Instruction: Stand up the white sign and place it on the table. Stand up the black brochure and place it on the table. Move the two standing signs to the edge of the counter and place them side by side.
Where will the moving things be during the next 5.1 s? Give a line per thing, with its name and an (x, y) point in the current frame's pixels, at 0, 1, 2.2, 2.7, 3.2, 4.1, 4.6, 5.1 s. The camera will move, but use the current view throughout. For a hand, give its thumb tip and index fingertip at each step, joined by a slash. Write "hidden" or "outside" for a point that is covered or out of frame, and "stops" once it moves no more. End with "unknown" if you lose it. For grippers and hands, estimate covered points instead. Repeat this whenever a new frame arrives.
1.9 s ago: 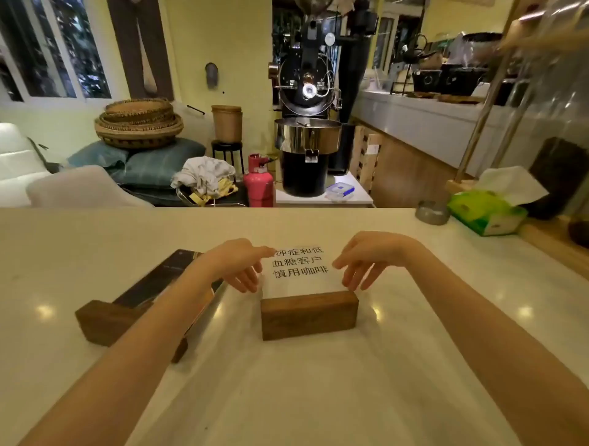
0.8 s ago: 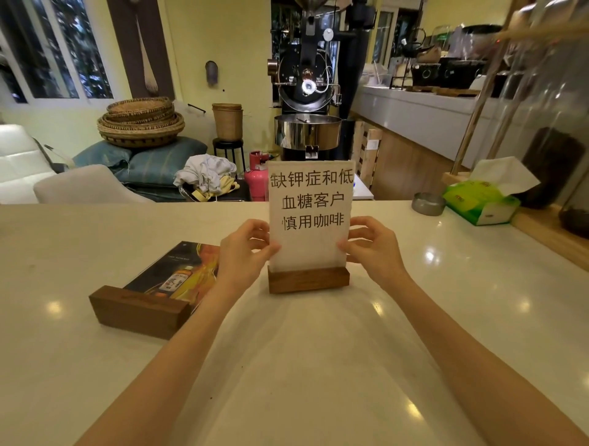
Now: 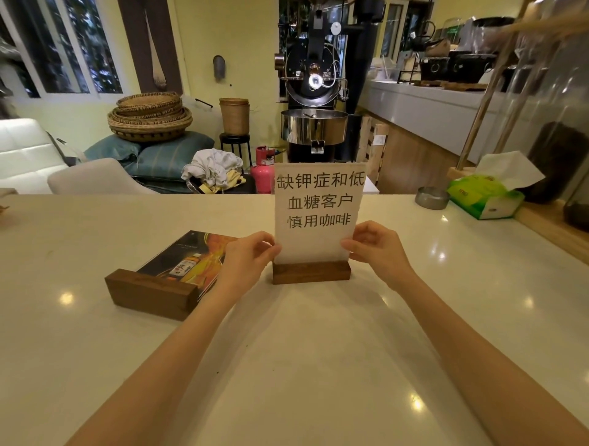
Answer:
white sign with wooden base: (316, 223) (312, 223) (312, 223) (312, 223) (312, 223) (316, 224) (389, 223) (497, 221)
black brochure with wooden base: (178, 272) (178, 272) (193, 228) (190, 234) (195, 235) (204, 231) (273, 212) (395, 200)
left hand: (278, 245)/(277, 240) (162, 234)/(170, 235) (171, 238)/(169, 236) (166, 241)/(169, 240) (163, 238)/(170, 235) (181, 240)/(173, 231) (255, 219)/(249, 212) (375, 206)/(366, 197)
right hand: (341, 242)/(348, 237) (223, 265)/(226, 276) (226, 243)/(231, 224) (225, 250)/(230, 233) (261, 250)/(265, 245) (335, 240)/(346, 230) (405, 244)/(416, 236) (509, 248)/(523, 247)

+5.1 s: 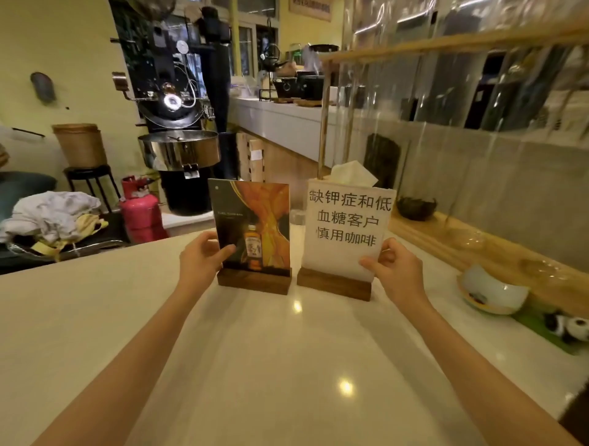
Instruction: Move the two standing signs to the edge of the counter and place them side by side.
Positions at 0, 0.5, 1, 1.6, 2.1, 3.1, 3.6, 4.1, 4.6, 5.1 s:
white sign with wooden base: (344, 239) (410, 226) (441, 219) (455, 219) stops
black brochure with wooden base: (253, 235) (331, 213) (365, 206) (385, 201) (388, 200) (391, 198) (390, 199) (393, 198) (398, 193) (398, 193)
left hand: (235, 245)/(226, 236) (318, 219)/(307, 211) (353, 209)/(343, 200) (372, 205)/(367, 197) (376, 204)/(370, 195) (396, 243)/(377, 223) (396, 242)/(379, 224) (402, 232)/(392, 225) (444, 238)/(429, 189) (446, 235)/(429, 189)
right hand: (361, 260)/(370, 255) (421, 246)/(428, 233) (451, 242)/(457, 230) (461, 244)/(468, 231) (463, 242)/(471, 226) (468, 238)/(468, 225) (467, 237)/(467, 228) (467, 233)/(473, 221) (489, 187)/(485, 177) (487, 185)/(485, 178)

